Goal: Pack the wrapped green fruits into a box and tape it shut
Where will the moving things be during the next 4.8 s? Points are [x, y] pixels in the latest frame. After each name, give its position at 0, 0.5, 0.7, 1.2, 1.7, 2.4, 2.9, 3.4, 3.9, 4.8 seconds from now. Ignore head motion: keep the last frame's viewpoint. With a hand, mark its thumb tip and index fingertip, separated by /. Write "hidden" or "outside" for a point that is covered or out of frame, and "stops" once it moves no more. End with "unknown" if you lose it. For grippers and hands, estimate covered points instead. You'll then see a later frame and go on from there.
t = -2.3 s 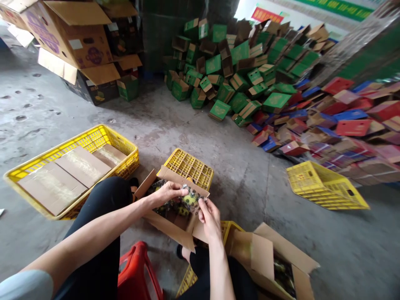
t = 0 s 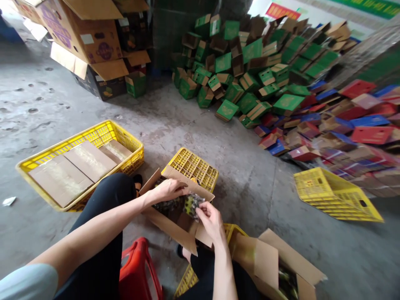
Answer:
green fruit in bubble wrap: [193, 206] [195, 199] [193, 206] [198, 205] [200, 204] [197, 201] [195, 203] [196, 202] [196, 197] [198, 201]
left hand: [188, 192]/[188, 190] [198, 197]/[199, 194] [199, 206]/[201, 202] [195, 210]/[198, 200] [195, 198]/[189, 196] [194, 189]/[187, 192] [197, 202]/[195, 199] [195, 203]/[198, 194] [192, 197]/[197, 186] [195, 197]/[198, 183]
right hand: [195, 207]/[196, 209] [211, 201]/[206, 197] [203, 203]/[202, 201] [206, 201]/[205, 196] [212, 201]/[209, 201] [209, 200]/[206, 200] [208, 200]/[204, 199] [207, 200]/[204, 199] [204, 204]/[202, 202] [207, 200]/[205, 194]

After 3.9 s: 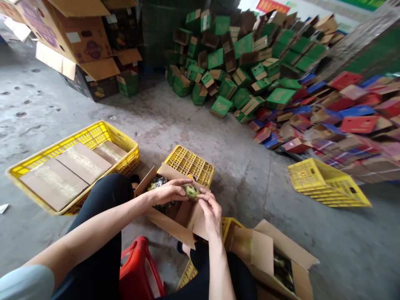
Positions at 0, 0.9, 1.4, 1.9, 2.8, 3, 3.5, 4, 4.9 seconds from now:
green fruit in bubble wrap: [192, 192] [193, 196] [188, 201] [186, 206] [184, 217] [184, 218] [179, 212] [187, 214] [177, 219]
left hand: [187, 192]/[192, 181] [191, 192]/[193, 178] [189, 186]/[180, 196] [163, 242]/[174, 223] unknown
right hand: [200, 198]/[197, 197] [202, 195]/[201, 189] [190, 199]/[191, 188] [191, 205]/[188, 204] [185, 222]/[179, 220] [181, 224]/[176, 226] [178, 219]/[180, 206] [190, 210]/[193, 202] [183, 219]/[174, 210]

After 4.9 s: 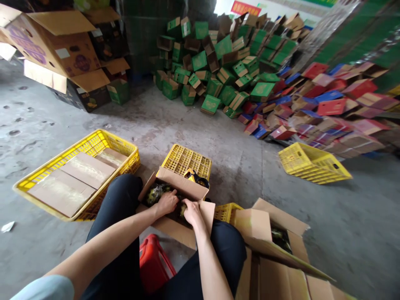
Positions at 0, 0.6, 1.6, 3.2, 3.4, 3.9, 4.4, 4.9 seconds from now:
green fruit in bubble wrap: [184, 209] [185, 200] [192, 200] [193, 194] [191, 197] [190, 208] [189, 207] [186, 210]
green fruit in bubble wrap: hidden [181, 214] [181, 214] hidden [173, 205] stops
left hand: [175, 204]/[176, 204] [179, 198]/[184, 197] [165, 210]/[170, 211] unknown
right hand: [189, 209]/[180, 202] [183, 204]/[184, 192] [192, 198]/[194, 194] [191, 195]/[194, 189] [191, 196]/[193, 192] [186, 205]/[190, 196] [187, 204]/[191, 195] [183, 208]/[186, 201]

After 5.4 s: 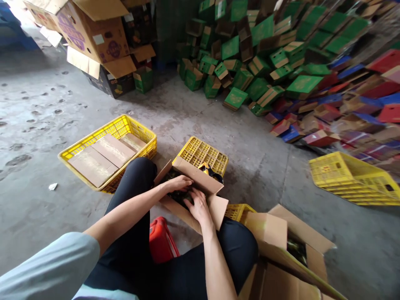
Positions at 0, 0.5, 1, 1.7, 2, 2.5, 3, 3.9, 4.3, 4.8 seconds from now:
green fruit in bubble wrap: [191, 198] [190, 196] [201, 199] stops
green fruit in bubble wrap: [182, 196] [180, 195] [175, 193] [177, 189] [178, 190] [177, 192] [176, 193] hidden hidden [183, 198]
green fruit in bubble wrap: [171, 178] [176, 180] [179, 176] [177, 165] [173, 163] [171, 162] [173, 172] [179, 179] [181, 178] [186, 184]
right hand: [191, 197]/[190, 191] [189, 196]/[186, 189] [179, 198]/[176, 187] [182, 184]/[185, 178] [181, 190]/[183, 186] [175, 182]/[176, 179] [183, 186]/[182, 183] [175, 191]/[173, 188] [179, 189]/[177, 185] [191, 191]/[190, 187]

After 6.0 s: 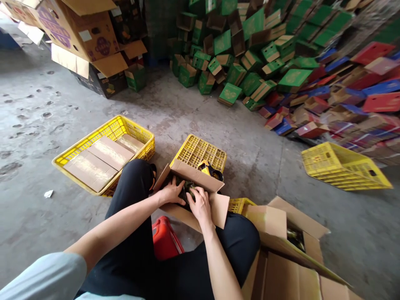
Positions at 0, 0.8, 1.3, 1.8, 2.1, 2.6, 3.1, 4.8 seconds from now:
green fruit in bubble wrap: [186, 188] [182, 190] [177, 192] [177, 191] stops
left hand: [182, 205]/[182, 181] [172, 189]/[177, 184] [171, 183]/[173, 183] [171, 185]/[173, 182] [173, 180]/[173, 177] [168, 185]/[171, 182] [168, 186]/[172, 181] [173, 188]/[178, 183]
right hand: [190, 193]/[190, 188] [183, 200]/[183, 197] [181, 195]/[181, 187] [185, 193]/[184, 179] [187, 194]/[180, 183] [186, 191]/[179, 183] [174, 197]/[176, 192] [179, 196]/[178, 186]

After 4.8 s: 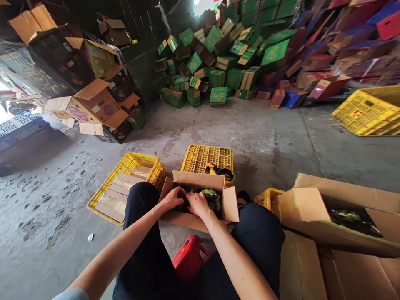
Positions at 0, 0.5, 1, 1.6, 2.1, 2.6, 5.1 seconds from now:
green fruit in bubble wrap: [183, 201] [184, 200] [183, 195] [180, 189] [185, 196] [187, 202] [189, 202]
right hand: [189, 206]/[186, 196] [191, 201]/[187, 198] [183, 206]/[185, 197] [188, 196]/[186, 198] [188, 205]/[188, 207] [195, 196]/[192, 198] [190, 208]/[192, 211]

